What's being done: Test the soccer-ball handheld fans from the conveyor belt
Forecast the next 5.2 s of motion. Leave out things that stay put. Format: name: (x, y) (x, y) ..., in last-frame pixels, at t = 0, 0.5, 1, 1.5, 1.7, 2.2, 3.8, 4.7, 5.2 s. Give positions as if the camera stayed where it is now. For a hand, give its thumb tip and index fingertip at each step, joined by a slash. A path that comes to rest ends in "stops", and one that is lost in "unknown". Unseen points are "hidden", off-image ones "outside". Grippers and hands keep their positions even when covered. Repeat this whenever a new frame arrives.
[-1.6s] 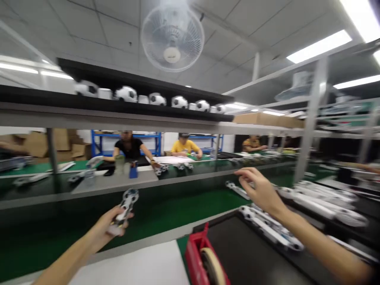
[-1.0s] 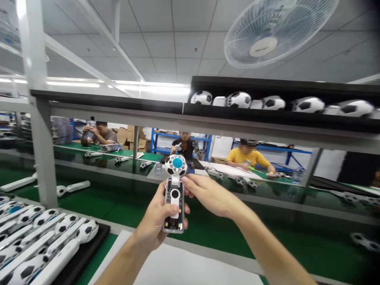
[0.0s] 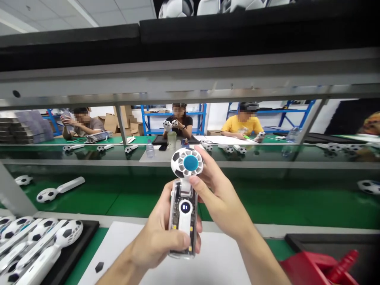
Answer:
soccer-ball handheld fan: (185, 202) (181, 205) (177, 200) (183, 196) (186, 190) (172, 183) (215, 178) (212, 193) (212, 193)
soccer-ball handheld fan: (60, 190) (60, 190) (60, 190) (60, 190) (60, 190) (60, 190) (106, 190) (155, 195) (165, 186)
soccer-ball handheld fan: (20, 182) (20, 182) (20, 182) (20, 182) (20, 182) (20, 182) (20, 182) (20, 182) (65, 180)
left hand: (195, 238)/(188, 188) (190, 228)/(186, 188) (182, 207)/(181, 183) (185, 205)/(184, 189) (182, 205)/(180, 181) (175, 199)/(170, 173) (109, 189)/(104, 186) (116, 173)/(111, 175) (77, 183)/(74, 187)
right hand: (191, 174)/(193, 146) (191, 177)/(195, 147) (185, 180)/(192, 148) (166, 186)/(162, 180) (173, 185)/(169, 175) (170, 196)/(162, 175) (198, 173)/(202, 173) (147, 201)/(149, 189) unknown

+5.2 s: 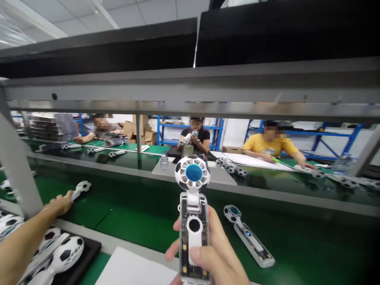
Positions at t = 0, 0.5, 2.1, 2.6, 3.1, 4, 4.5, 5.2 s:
soccer-ball handheld fan: (193, 239) (242, 243) hidden hidden hidden (221, 226) (251, 241) (229, 237)
soccer-ball handheld fan: (76, 193) (113, 198) hidden hidden hidden hidden hidden (154, 228)
left hand: (88, 190)/(85, 194) (127, 173)/(131, 173) outside/(190, 210) (203, 275)/(186, 206) outside/(188, 208) unknown

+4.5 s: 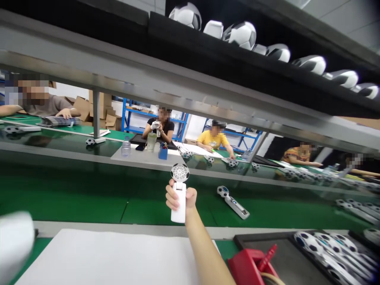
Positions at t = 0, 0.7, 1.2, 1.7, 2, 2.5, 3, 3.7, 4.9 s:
soccer-ball handheld fan: (179, 192) (168, 201) (211, 202) stops
soccer-ball handheld fan: hidden (107, 194) (117, 197) (136, 194) stops
soccer-ball handheld fan: hidden hidden hidden hidden (16, 165) hidden (136, 178) (151, 191) (136, 206)
right hand: (180, 182)/(168, 184) (169, 186)/(172, 183) (156, 190)/(156, 188) (153, 201)/(148, 202) (153, 200)/(149, 203) (140, 197)/(144, 182) (145, 202)/(131, 183) (166, 191)/(141, 188) (126, 223)/(118, 204)

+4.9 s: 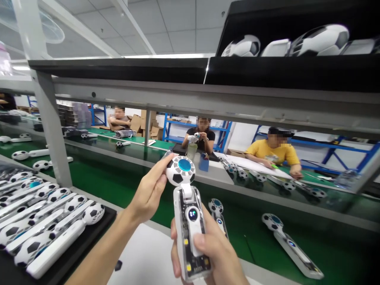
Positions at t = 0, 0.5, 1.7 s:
soccer-ball handheld fan: (188, 215) (192, 225) (186, 227)
right hand: (191, 229)/(178, 209) (189, 236)/(182, 198) (185, 254)/(182, 207)

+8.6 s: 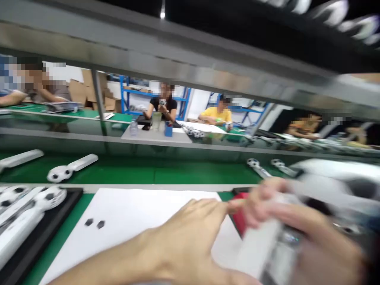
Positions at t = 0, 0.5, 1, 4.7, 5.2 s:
left hand: (267, 281)/(248, 214) (236, 229)/(234, 201) (238, 227)/(233, 207) unknown

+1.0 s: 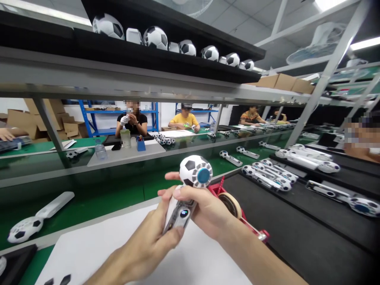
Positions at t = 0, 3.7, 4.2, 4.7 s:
small piece of tape: hidden hidden (247, 229) (160, 257)
right hand: (172, 194)/(169, 183) (276, 258)/(284, 247) (249, 230)/(256, 234) (170, 247)/(167, 248)

